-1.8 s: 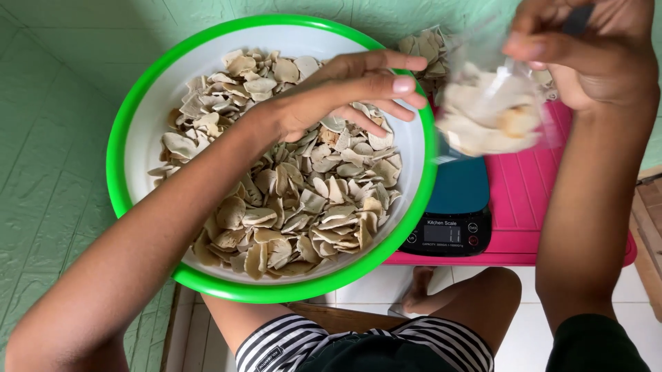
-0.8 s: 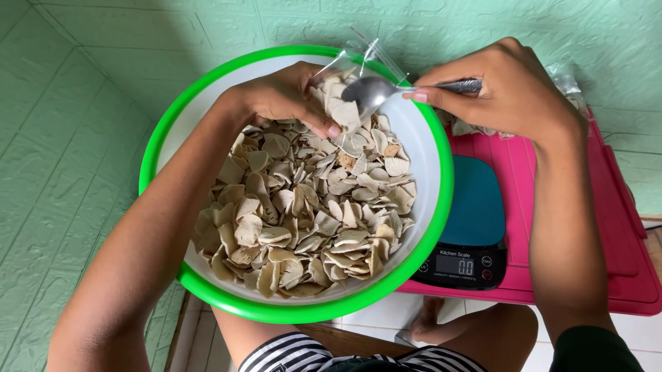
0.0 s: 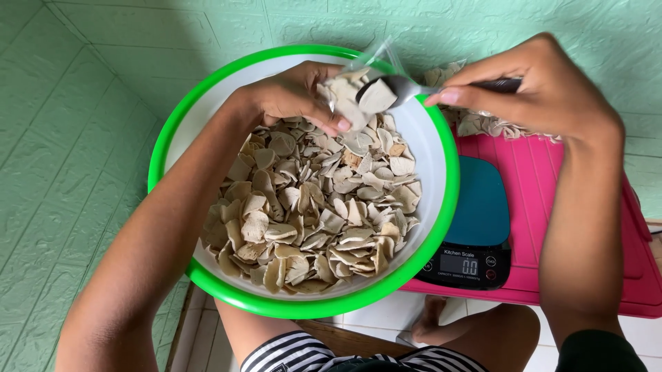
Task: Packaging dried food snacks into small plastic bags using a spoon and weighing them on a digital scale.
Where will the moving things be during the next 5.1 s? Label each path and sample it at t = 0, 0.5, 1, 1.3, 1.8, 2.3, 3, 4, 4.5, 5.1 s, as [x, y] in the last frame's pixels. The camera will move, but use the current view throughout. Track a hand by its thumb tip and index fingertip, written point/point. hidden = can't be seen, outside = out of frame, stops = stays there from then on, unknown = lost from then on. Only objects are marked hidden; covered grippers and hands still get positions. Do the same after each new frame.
metal spoon: [426, 90] [411, 38] [518, 51] [567, 57] [516, 122] [593, 107] [629, 105] [554, 140] [613, 87] [606, 80]
small clear plastic snack bag: [357, 88] [368, 83] [449, 83] [523, 152] [471, 193] [475, 195] [475, 195] [511, 147] [572, 79] [535, 78]
left hand: [345, 133]/[369, 90] [380, 119]/[388, 90] [413, 132]/[429, 82] [393, 102]/[397, 105] [378, 97]/[387, 104] [381, 100]/[391, 106] [381, 104]/[391, 107] [388, 115]/[395, 113] [394, 119]/[398, 116] [384, 86]/[386, 85]
right hand: [443, 100]/[432, 97] [397, 80]/[455, 92] [489, 45]/[536, 62] [552, 127]/[608, 118] [509, 168]/[555, 156] [568, 123]/[580, 151] [578, 113]/[584, 147] [532, 156]/[536, 140] [584, 87]/[581, 89] [579, 105]/[612, 74]

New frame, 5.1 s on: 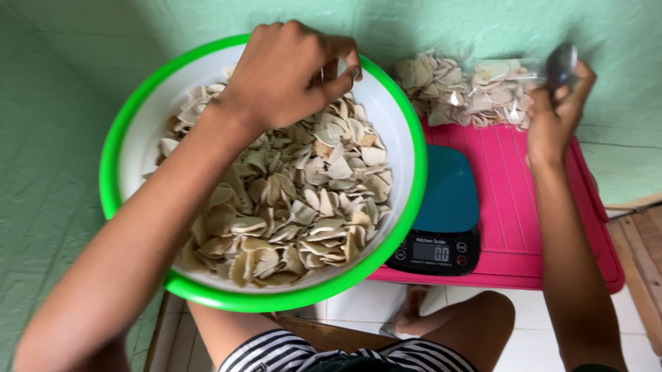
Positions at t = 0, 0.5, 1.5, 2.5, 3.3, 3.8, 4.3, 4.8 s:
metal spoon: [560, 70] [468, 118] [429, 145] [389, 124] [405, 102] [444, 47] [461, 18] [460, 41]
small clear plastic snack bag: hidden hidden hidden [118, 190] [214, 156] [377, 98] [399, 61] [368, 72]
left hand: [345, 70]/[349, 70] outside [170, 197]/[173, 184] [160, 198]/[158, 203] outside [384, 36]/outside [361, 4]/outside outside
right hand: [536, 95]/[565, 65] [421, 90]/[410, 84] [388, 117]/[387, 153] [368, 124]/[388, 158] [383, 114]/[380, 119] [362, 61]/[374, 58] [441, 14]/[379, 10] [432, 39]/[404, 30]

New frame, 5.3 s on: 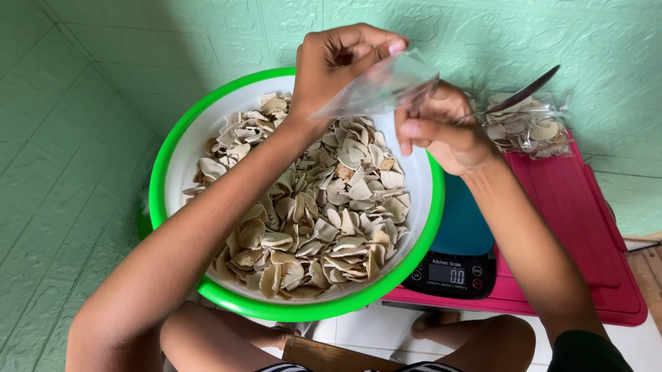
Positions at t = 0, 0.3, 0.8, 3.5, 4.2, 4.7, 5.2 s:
metal spoon: [491, 110] [488, 121] [458, 106] [392, 177] [323, 206] [397, 134] [401, 96]
small clear plastic snack bag: [381, 87] [368, 91] [392, 78] hidden [329, 55] [326, 80] [371, 94]
left hand: [401, 48]/[404, 46] [391, 84]/[391, 93] [339, 10]/[402, 7] unknown
right hand: [404, 131]/[400, 108] [398, 158]/[392, 62] [407, 121]/[404, 35] [393, 185]/[375, 195] [337, 205]/[308, 211] [409, 144]/[375, 133] [412, 101]/[396, 83]

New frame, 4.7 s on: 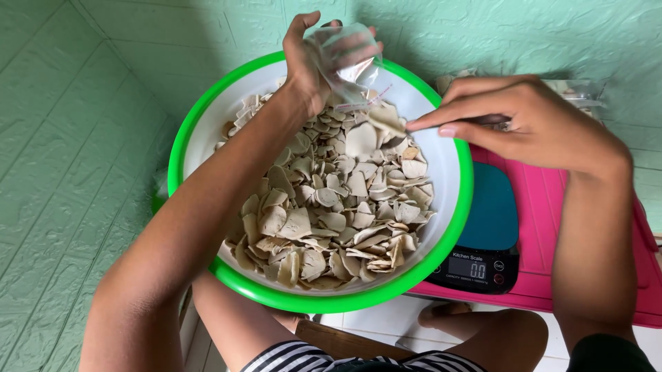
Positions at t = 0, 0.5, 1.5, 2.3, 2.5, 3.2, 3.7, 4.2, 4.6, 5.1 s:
metal spoon: [429, 125] [433, 84] [414, 161] [379, 179] [378, 181] [445, 92] [461, 99] [393, 160] [376, 166] [370, 164]
small clear plastic snack bag: [350, 64] [397, 80] [339, 26] [337, 30] [337, 34] [389, 76] [355, 30] [320, 19] [327, 19] [316, 14]
left hand: [320, 16]/[339, 29] [372, 51]/[405, 61] [280, 2]/outside [285, 14]/outside [282, 16]/[315, 7] [354, 43]/[379, 69] [304, 8]/[333, 13] outside outside outside
right hand: [442, 137]/[406, 124] [445, 90]/[429, 69] [422, 162]/[409, 165] [384, 182]/[368, 186] [382, 186]/[366, 189] [462, 99]/[438, 90] [483, 99]/[471, 91] [407, 156]/[387, 161] [420, 175]/[380, 165] [398, 165]/[368, 159]

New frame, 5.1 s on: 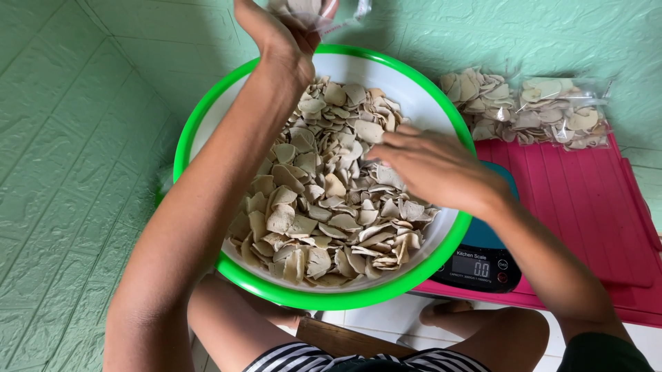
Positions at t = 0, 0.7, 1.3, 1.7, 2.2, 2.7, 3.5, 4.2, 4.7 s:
metal spoon: [372, 162] [375, 165] [374, 180] [370, 170] [442, 111] [422, 77] [449, 27] [572, 4] [560, 6]
small clear plastic snack bag: [319, 12] [334, 15] [341, 25] [346, 40] [364, 67] [383, 78] [389, 63] [439, 50] [445, 85]
left hand: outside outside outside [308, 8]/[355, 11] [342, 35]/[380, 50] [349, 51]/[376, 70] [337, 54]/[364, 52] [422, 69]/[397, 33] [447, 87]/[444, 84]
right hand: [400, 163]/[370, 158] [398, 161]/[368, 170] [387, 178]/[364, 187] [387, 167]/[358, 173] [471, 115]/[435, 111] [445, 81]/[424, 68] [408, 86]/[437, 78] [499, 31]/[563, 10] [485, 36]/[549, 15]

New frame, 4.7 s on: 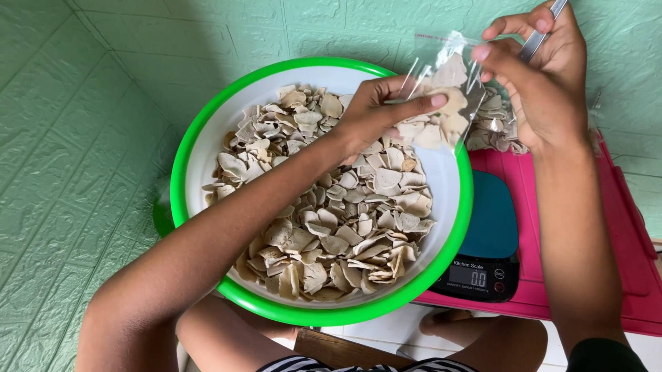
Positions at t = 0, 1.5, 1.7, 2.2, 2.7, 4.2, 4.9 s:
metal spoon: [546, 25] [497, 28] [512, 26] [587, 41] [495, 113] [523, 124] [646, 156]
small clear plastic snack bag: [439, 98] [421, 80] [431, 80] [489, 108] [495, 194] [485, 199] [524, 205]
left hand: [440, 101]/[437, 97] [414, 62]/[422, 47] [423, 62]/[428, 45] [442, 76]/[449, 50] [433, 102]/[436, 111] [427, 110]/[424, 117] [455, 120]/[482, 101]
right hand: [476, 52]/[535, 33] [430, 90]/[485, 62] [444, 81]/[497, 58] [508, 71]/[518, 60] [505, 173]/[503, 156] [492, 153]/[495, 154] [575, 174]/[561, 176]

